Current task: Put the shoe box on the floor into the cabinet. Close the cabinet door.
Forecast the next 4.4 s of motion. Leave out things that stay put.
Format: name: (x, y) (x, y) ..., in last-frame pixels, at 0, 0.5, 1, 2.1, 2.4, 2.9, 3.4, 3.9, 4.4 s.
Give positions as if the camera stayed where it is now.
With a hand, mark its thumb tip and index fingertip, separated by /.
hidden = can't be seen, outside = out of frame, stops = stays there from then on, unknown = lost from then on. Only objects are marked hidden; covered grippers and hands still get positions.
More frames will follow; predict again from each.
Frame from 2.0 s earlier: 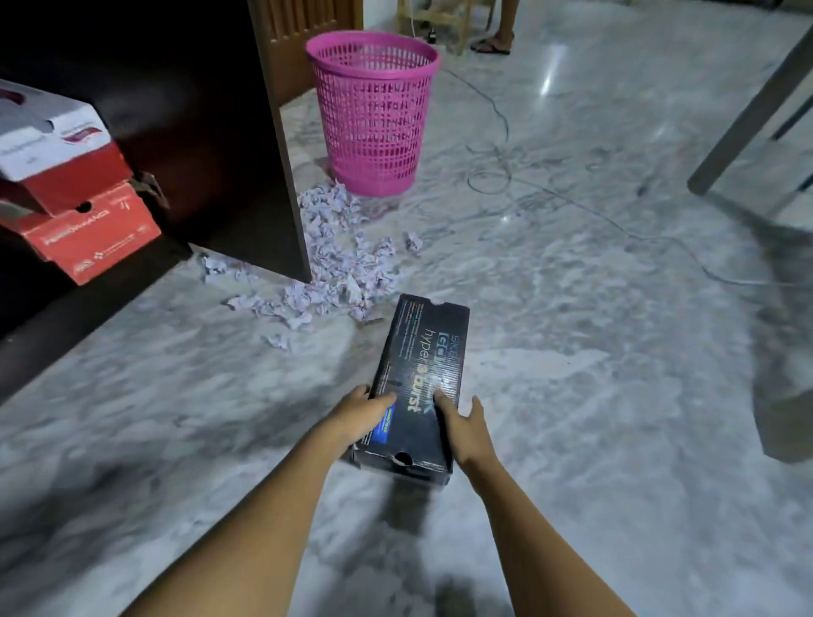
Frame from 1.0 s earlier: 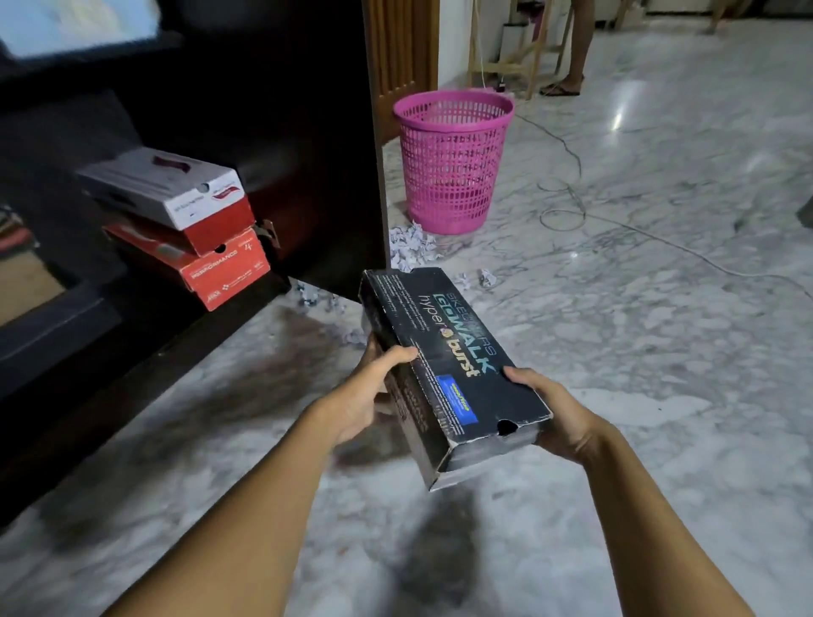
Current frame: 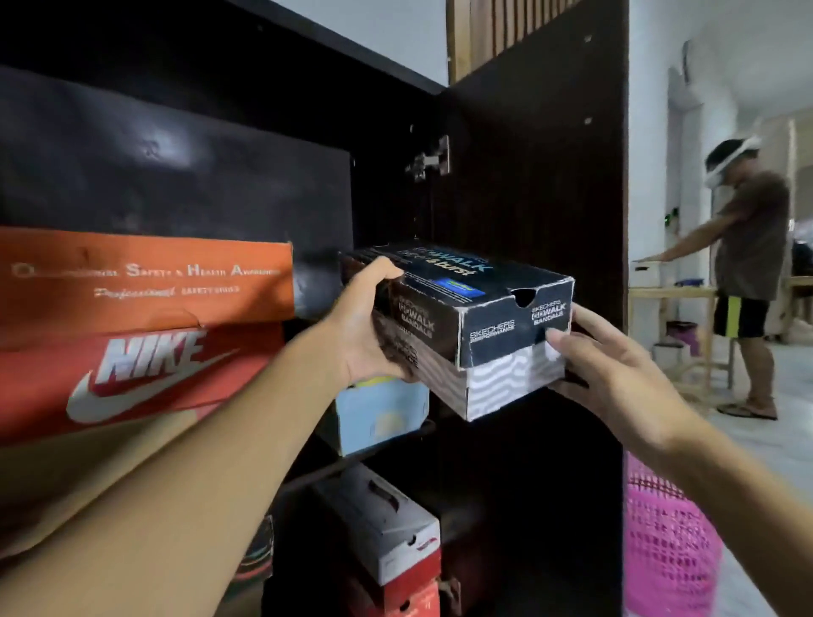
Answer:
black Skechers shoe box: (460, 324) (395, 272) (379, 277) (365, 262) (365, 262) hidden hidden hidden hidden
dark wooden cabinet door: (533, 420) (533, 420) (533, 420) (516, 309) (487, 299) (377, 266) (359, 270) (359, 269) (387, 323)
left hand: (409, 281)/(426, 302) (394, 235)/(372, 259) (379, 271)/(352, 261) (566, 207)/(550, 202) (551, 205)/(516, 155) (349, 220)/(325, 163) (290, 242)/(276, 196) (291, 245)/(273, 194) (267, 315)/(280, 315)
right hand: (551, 332)/(541, 297) (439, 284)/(439, 272) (391, 306)/(408, 280) (589, 279)/(621, 265) (536, 289)/(546, 272) (327, 309)/(342, 265) (278, 318)/(302, 267) (276, 325)/(301, 276) (320, 352)/(316, 334)

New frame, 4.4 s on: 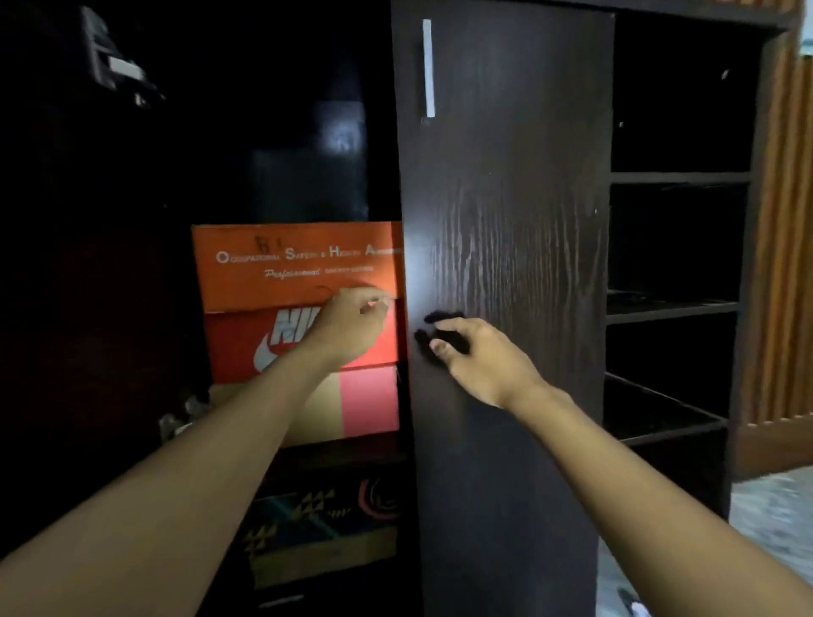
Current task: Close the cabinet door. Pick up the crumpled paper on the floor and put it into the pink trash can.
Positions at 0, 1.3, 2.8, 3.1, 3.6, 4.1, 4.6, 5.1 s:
dark wooden cabinet door: (70, 318) (192, 358) (312, 446) (312, 446) (312, 446) hidden hidden hidden
left hand: (385, 298)/(399, 298) (205, 195)/(188, 118) (511, 467)/(511, 449) (671, 593)/(675, 593) outside outside outside outside
right hand: (435, 339)/(435, 319) (208, 477)/(246, 334) (553, 548)/(549, 504) outside outside outside outside outside

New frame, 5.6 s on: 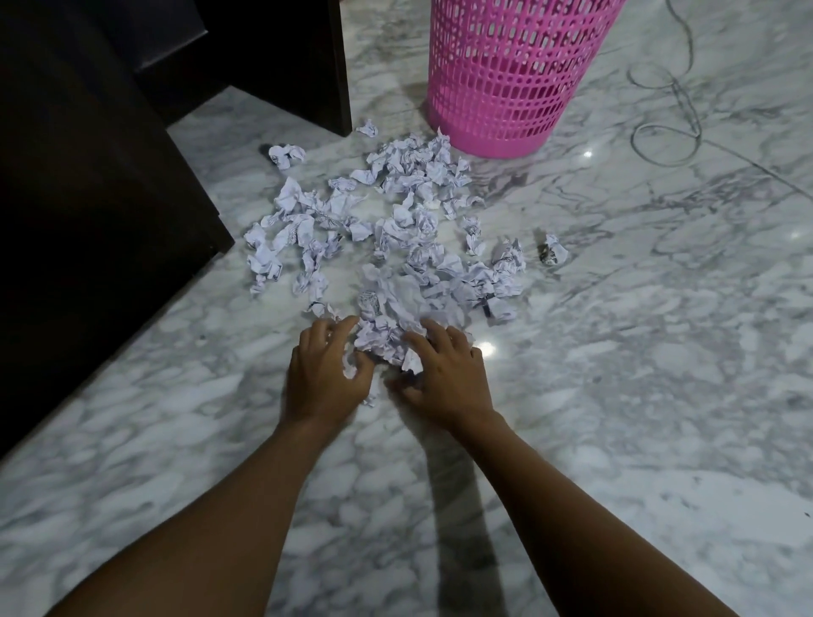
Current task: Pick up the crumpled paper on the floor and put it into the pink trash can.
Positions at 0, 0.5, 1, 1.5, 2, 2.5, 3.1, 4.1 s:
handful of crumpled white paper: (356, 356) (378, 353) (383, 358) (315, 304) (371, 306) (392, 298) (372, 299) (380, 362)
handful of crumpled white paper: (414, 357) (449, 357) (461, 340) (405, 332) (447, 330) (441, 359) (481, 306) (486, 309)
left hand: (360, 356)/(356, 320) (409, 389)/(388, 344) (392, 363)/(382, 358) (337, 307)/(327, 275) (391, 305)/(376, 278) (410, 298)/(387, 276) (389, 307)/(384, 297) (390, 366)/(390, 343)
right hand: (393, 381)/(406, 336) (435, 368)/(441, 349) (442, 341)/(452, 329) (394, 344)/(405, 317) (428, 328)/(434, 314) (434, 366)/(433, 344) (458, 321)/(461, 325) (468, 315)/(473, 309)

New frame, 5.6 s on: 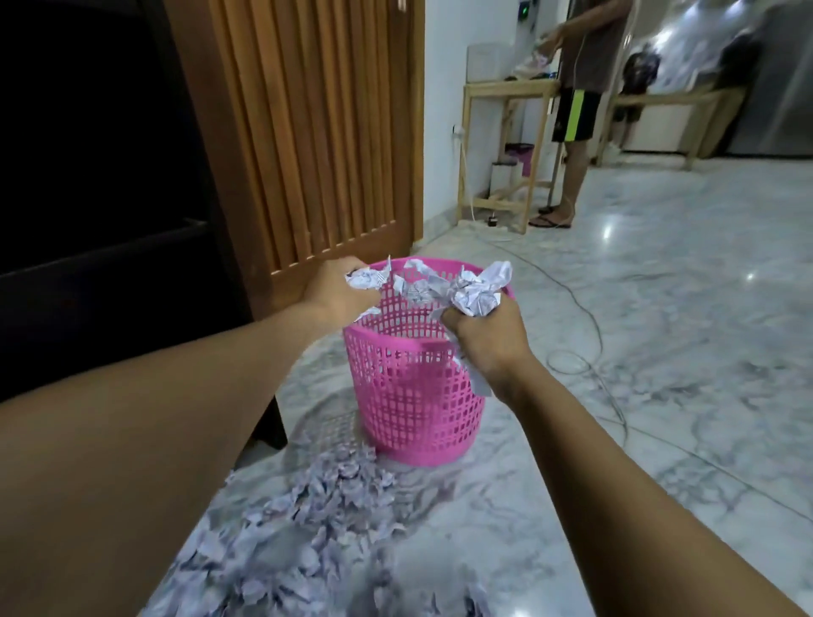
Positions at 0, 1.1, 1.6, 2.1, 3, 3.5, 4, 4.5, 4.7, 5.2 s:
handful of crumpled white paper: hidden hidden outside outside outside outside (376, 609) (359, 527) (348, 524) (329, 597)
handful of crumpled white paper: hidden hidden outside outside outside outside outside outside outside (387, 571)
left hand: (377, 295)/(375, 282) (387, 315)/(370, 336) (380, 591)/(370, 531) outside/(384, 602) outside outside outside/(388, 601) (384, 525)/(370, 538) (372, 521)/(360, 534) (350, 597)/(342, 587)
right hand: (445, 312)/(443, 302) (426, 308)/(431, 311) (443, 577)/(452, 555) outside/(430, 590) outside outside outside/(426, 599) outside outside (373, 572)/(387, 533)

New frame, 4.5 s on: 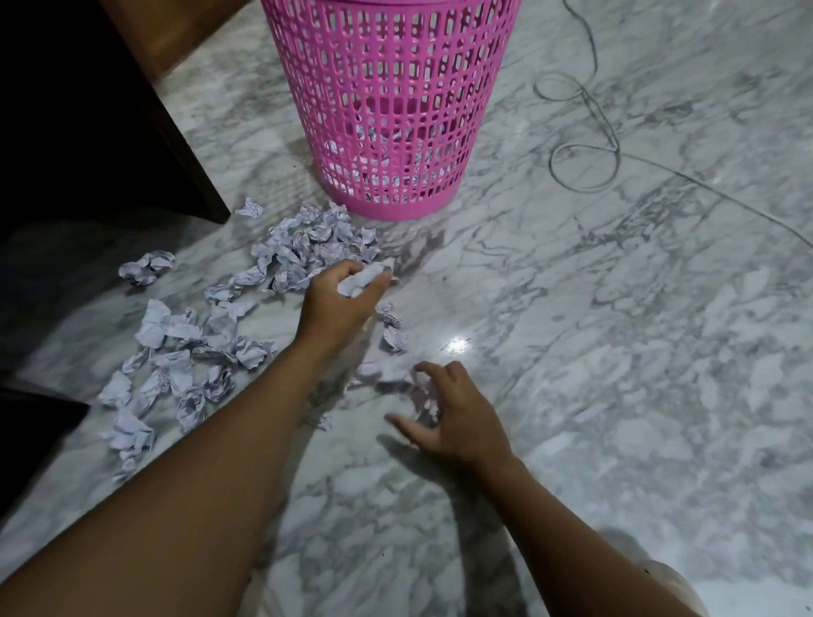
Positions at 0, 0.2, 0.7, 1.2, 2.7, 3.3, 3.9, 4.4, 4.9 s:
handful of crumpled white paper: (362, 279) (348, 278) (347, 347) (343, 393) outside hidden hidden hidden hidden
handful of crumpled white paper: (427, 397) (411, 407) (395, 318) (389, 334) outside hidden hidden hidden hidden
handful of crumpled white paper: hidden hidden hidden hidden hidden hidden (181, 351) (216, 382) (228, 382)
handful of crumpled white paper: hidden hidden hidden hidden hidden hidden (282, 335) (282, 335) (257, 329)
left hand: (388, 274)/(374, 291) (372, 273)/(360, 289) (367, 344)/(355, 337) (351, 410)/(345, 399) outside outside (222, 357)/(146, 328) (248, 381)/(202, 362) (241, 389)/(223, 380)
right hand: (391, 414)/(414, 372) (394, 422)/(405, 402) (378, 322)/(386, 286) (391, 342)/(386, 319) outside (381, 13)/outside (299, 439)/(293, 411) (283, 333)/(279, 318) (271, 330)/(261, 324)

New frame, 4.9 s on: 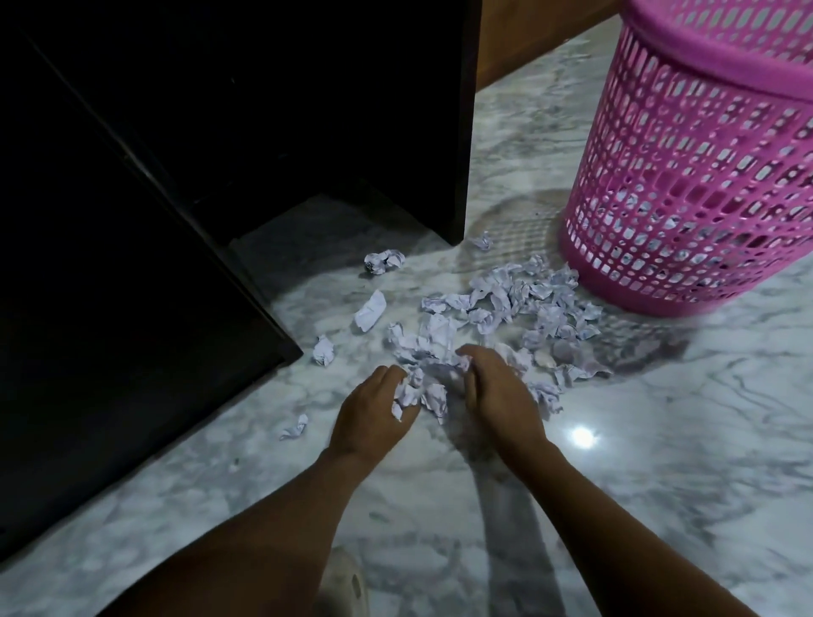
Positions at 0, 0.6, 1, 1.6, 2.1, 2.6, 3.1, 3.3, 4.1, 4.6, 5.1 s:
handful of crumpled white paper: (406, 392) (331, 390) (347, 416) (369, 419) (331, 373) (315, 383) (332, 362) (334, 362) (391, 270) (411, 279) (461, 245)
handful of crumpled white paper: (457, 363) (406, 378) (400, 384) (409, 379) (382, 318) (364, 340) (367, 408) (362, 414) (459, 288) (501, 272) (547, 216)
left hand: (413, 404)/(403, 388) (342, 383)/(322, 351) (356, 421)/(347, 391) (396, 423)/(367, 397) (344, 376)/(328, 376) (319, 390)/(310, 388) (350, 369)/(320, 319) (349, 359)/(333, 333) (391, 282)/(382, 269) (408, 283)/(407, 271) (458, 254)/(462, 244)
right hand: (467, 368)/(458, 356) (395, 385)/(404, 369) (396, 389)/(404, 386) (403, 389)/(404, 375) (377, 334)/(372, 311) (364, 354)/(355, 323) (369, 425)/(354, 390) (357, 425)/(349, 401) (444, 309)/(443, 281) (482, 296)/(488, 264) (516, 243)/(529, 217)

